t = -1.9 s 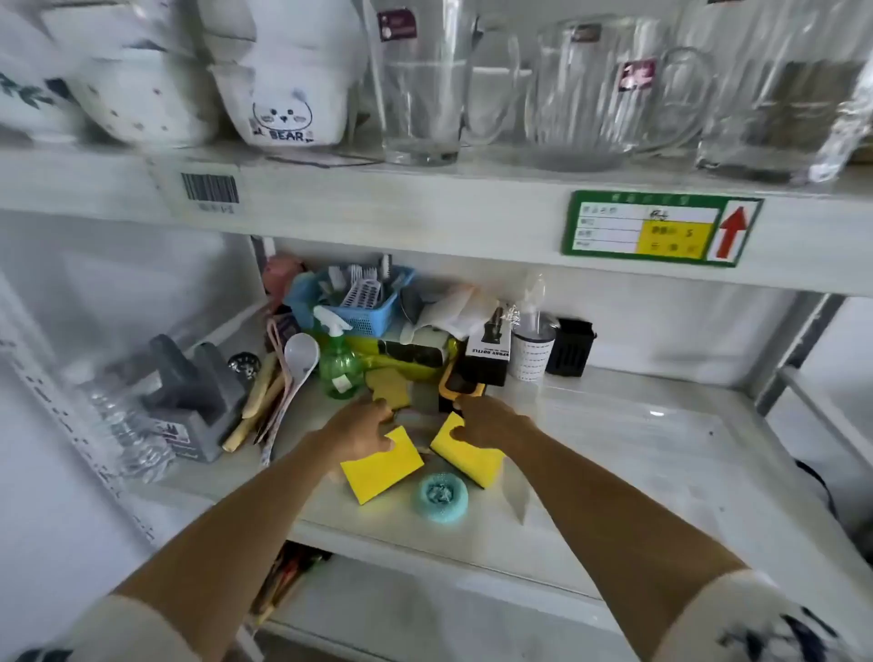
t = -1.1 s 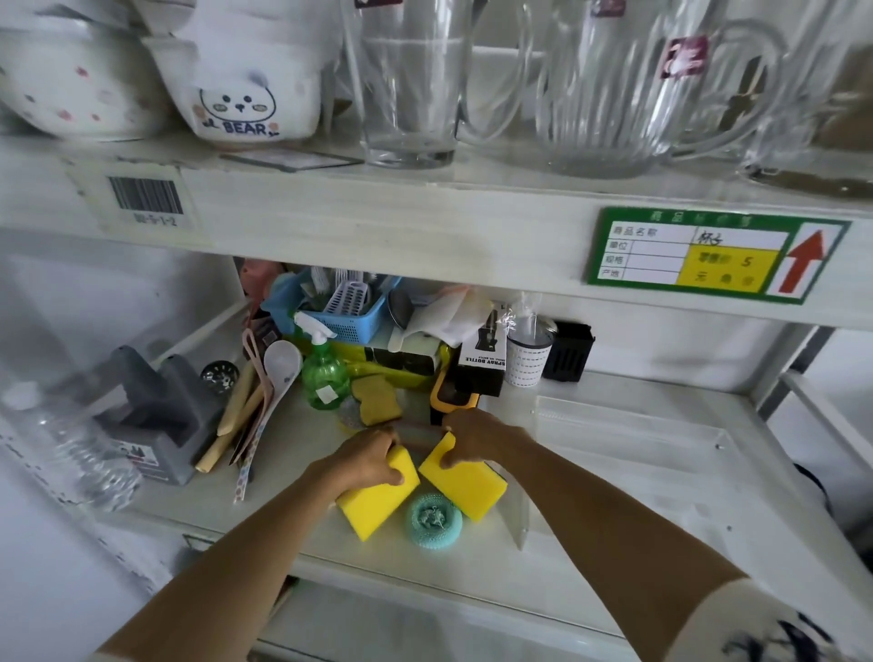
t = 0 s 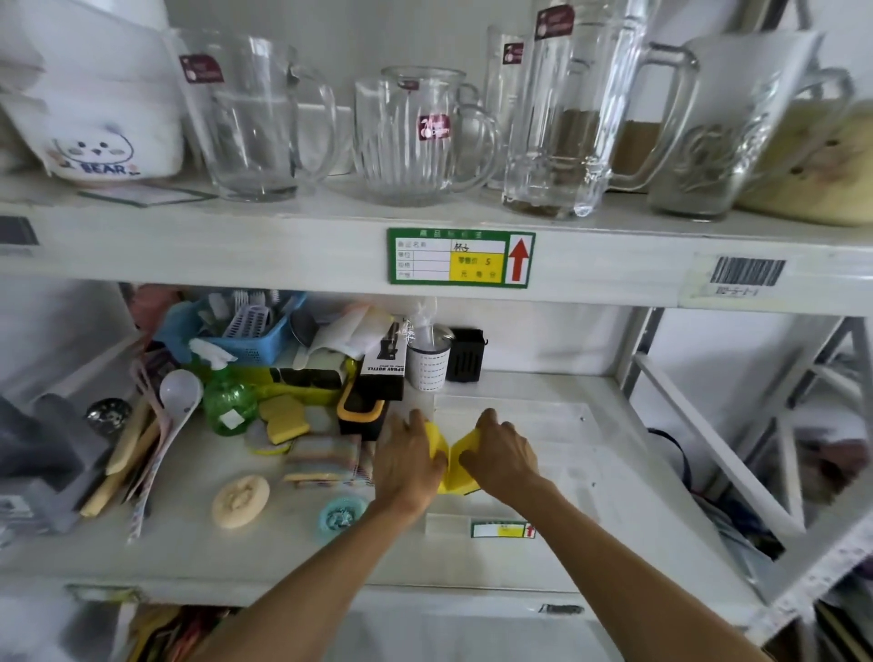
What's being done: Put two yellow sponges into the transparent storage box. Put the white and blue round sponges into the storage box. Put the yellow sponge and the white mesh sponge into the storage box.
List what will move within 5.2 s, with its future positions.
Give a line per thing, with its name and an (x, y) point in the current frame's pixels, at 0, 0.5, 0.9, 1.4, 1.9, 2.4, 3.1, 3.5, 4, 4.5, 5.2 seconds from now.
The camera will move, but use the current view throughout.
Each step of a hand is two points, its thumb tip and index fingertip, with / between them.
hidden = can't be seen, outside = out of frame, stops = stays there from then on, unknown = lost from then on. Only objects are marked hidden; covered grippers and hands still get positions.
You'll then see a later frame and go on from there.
yellow rectangular sponge: (435, 448) (444, 475) (445, 485) stops
yellow rectangular sponge: (462, 463) (461, 487) (461, 486) stops
cream-white round sponge: (240, 501) (240, 501) (240, 501) (240, 501) (247, 496) (282, 454) (511, 440) (504, 473) (484, 492) stops
blue round sponge: (342, 517) (342, 517) (342, 517) (342, 517) (333, 524) (332, 477) (554, 464) (549, 491) (558, 493) stops
left hand: (439, 451)/(418, 423) (452, 485)/(443, 444) (447, 503)/(444, 461) (326, 459)/(324, 451) (247, 503)/(230, 485) (289, 447)/(275, 438) (507, 434)/(501, 413) (482, 458)/(490, 445) (490, 447)/(485, 443) (353, 425)/(358, 431) (249, 434)/(227, 427)
right hand: (469, 454)/(484, 428) (464, 465)/(469, 465) (471, 463)/(465, 463) (362, 458)/(364, 446) (331, 520)/(342, 489) (328, 473)/(344, 451) (559, 451)/(567, 443) (559, 472)/(561, 462) (545, 450)/(559, 441) (392, 413)/(398, 404) (286, 426)/(297, 421)

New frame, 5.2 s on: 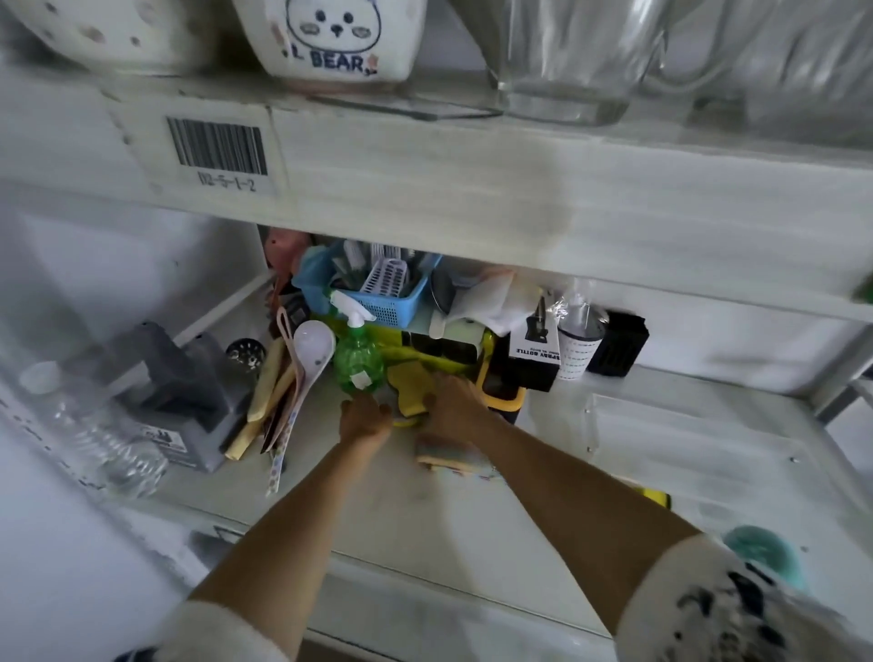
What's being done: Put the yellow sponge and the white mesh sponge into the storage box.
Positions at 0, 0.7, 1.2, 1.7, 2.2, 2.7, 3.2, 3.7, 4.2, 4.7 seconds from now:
wavy dark yellow sponge: (411, 386) (404, 385) (396, 381) (449, 389) (663, 412) (871, 513) (849, 548) (823, 555) (830, 560) (843, 568)
white mesh sponge with yellow rim: (396, 412) (395, 412) (395, 414) (433, 415) (601, 406) (679, 417) (654, 422) (645, 424) (652, 420) (635, 415)
left hand: (383, 404)/(359, 390) (383, 397)/(375, 401) (377, 391)/(373, 413) (430, 390)/(419, 386) (591, 394)/(567, 368) (668, 405)/(648, 377) (645, 416)/(619, 391) (644, 421)/(624, 389) (637, 415)/(635, 371) (553, 398)/(563, 387)
right hand: (424, 404)/(433, 398) (396, 402)/(413, 381) (401, 379)/(425, 362) (455, 376)/(472, 380) (680, 397)/(699, 385) outside outside (844, 533)/(865, 543) (860, 534)/outside (667, 438)/(679, 428)

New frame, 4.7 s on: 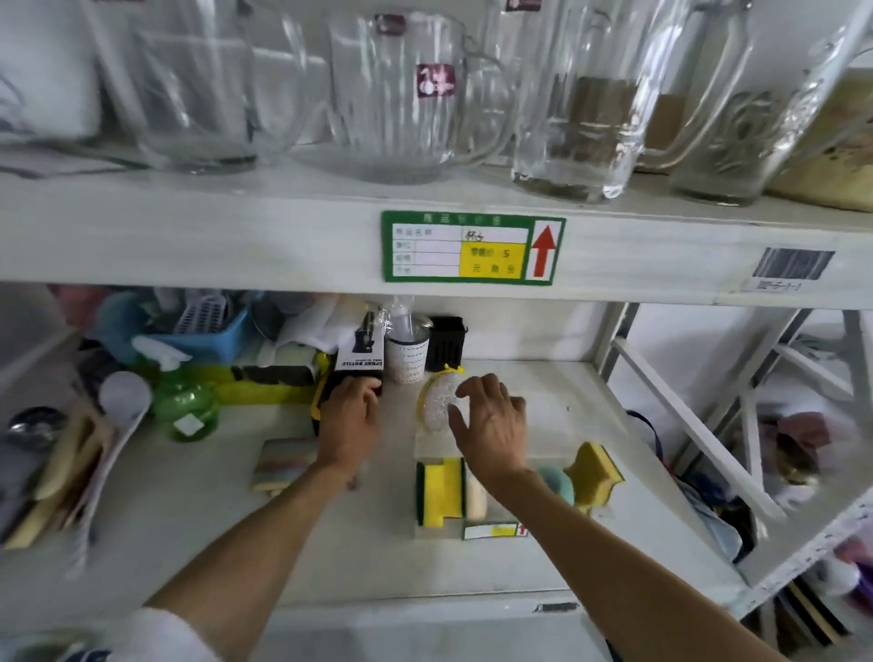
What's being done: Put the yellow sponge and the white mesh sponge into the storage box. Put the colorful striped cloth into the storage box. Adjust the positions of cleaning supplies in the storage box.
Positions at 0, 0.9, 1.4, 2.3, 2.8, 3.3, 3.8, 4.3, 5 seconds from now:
rainbow striped cloth: (286, 464) (300, 471) (286, 493) (265, 374) (478, 332) (542, 373) (538, 386) (530, 390) (530, 390)
rainbow striped cloth: hidden hidden (345, 490) (316, 434) (486, 396) (531, 414) (530, 418) (518, 415) (536, 415)
left hand: (369, 399)/(377, 387) (293, 475)/(288, 429) (286, 501)/(272, 467) (249, 389)/(232, 377) (451, 343)/(452, 323) (517, 373)/(524, 367) (513, 382)/(519, 380) (493, 367)/(507, 357) (440, 545)/(435, 448)
right hand: (454, 411)/(462, 401) (324, 463)/(323, 440) (328, 472)/(325, 448) (343, 434)/(339, 413) (513, 393)/(513, 379) (553, 397)/(555, 393) (562, 403)/(551, 385) (551, 400)/(539, 379) (452, 522)/(452, 440)

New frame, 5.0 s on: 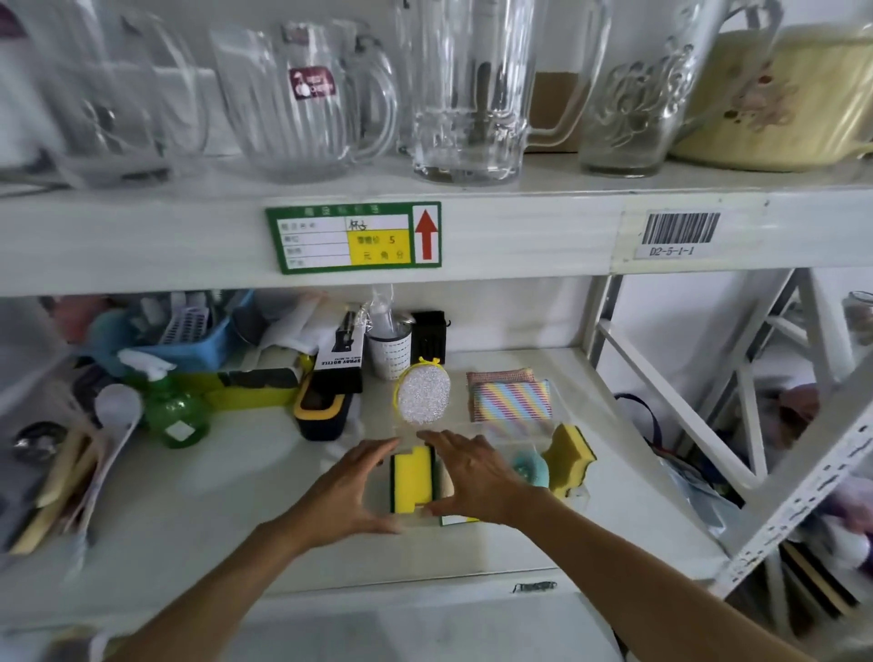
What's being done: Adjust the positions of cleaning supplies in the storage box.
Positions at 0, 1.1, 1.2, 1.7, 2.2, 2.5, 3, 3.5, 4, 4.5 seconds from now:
yellow rectangular sponge: (402, 482) (401, 467) (402, 467) (404, 454) stops
yellow rectangular sponge: (424, 475) (420, 467) (421, 467) (422, 447) stops
blue round sponge: (531, 470) (531, 470) (531, 470) (531, 470) (514, 474) (502, 470) (496, 468) (489, 465) (498, 477) (498, 477)
left hand: (407, 529)/(404, 437) (405, 484)/(394, 424) (405, 484)/(395, 423) (456, 435)/(457, 416) (456, 463)/(451, 449) (458, 456)/(454, 446) (458, 456)/(448, 441) (462, 458)/(449, 440) (481, 439)/(477, 430) (515, 425)/(522, 405)
right hand: (423, 508)/(422, 430) (417, 479)/(418, 429) (419, 480)/(422, 420) (514, 431)/(518, 418) (516, 467)/(525, 437) (506, 461)/(506, 437) (490, 456)/(494, 446) (476, 458)/(493, 443) (501, 439)/(508, 429) (573, 422)/(590, 408)

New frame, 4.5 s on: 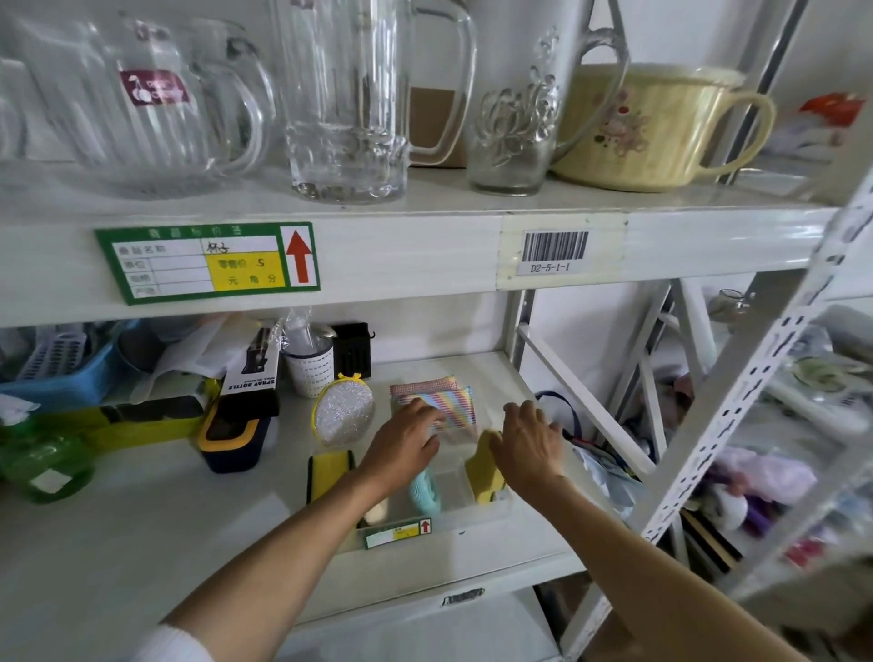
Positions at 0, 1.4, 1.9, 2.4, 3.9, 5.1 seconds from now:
wavy dark yellow sponge: (486, 467) (468, 468) stops
left hand: (437, 436)/(443, 415) (333, 405)/(313, 371) (316, 420)/(322, 419) (320, 419)/(319, 409) (408, 416)/(402, 405) (306, 457)/(318, 487)
right hand: (493, 428)/(509, 412) (413, 414)/(422, 393) (366, 394)/(374, 369) (371, 389)/(368, 385) (466, 401)/(467, 396) (487, 425)/(493, 442)

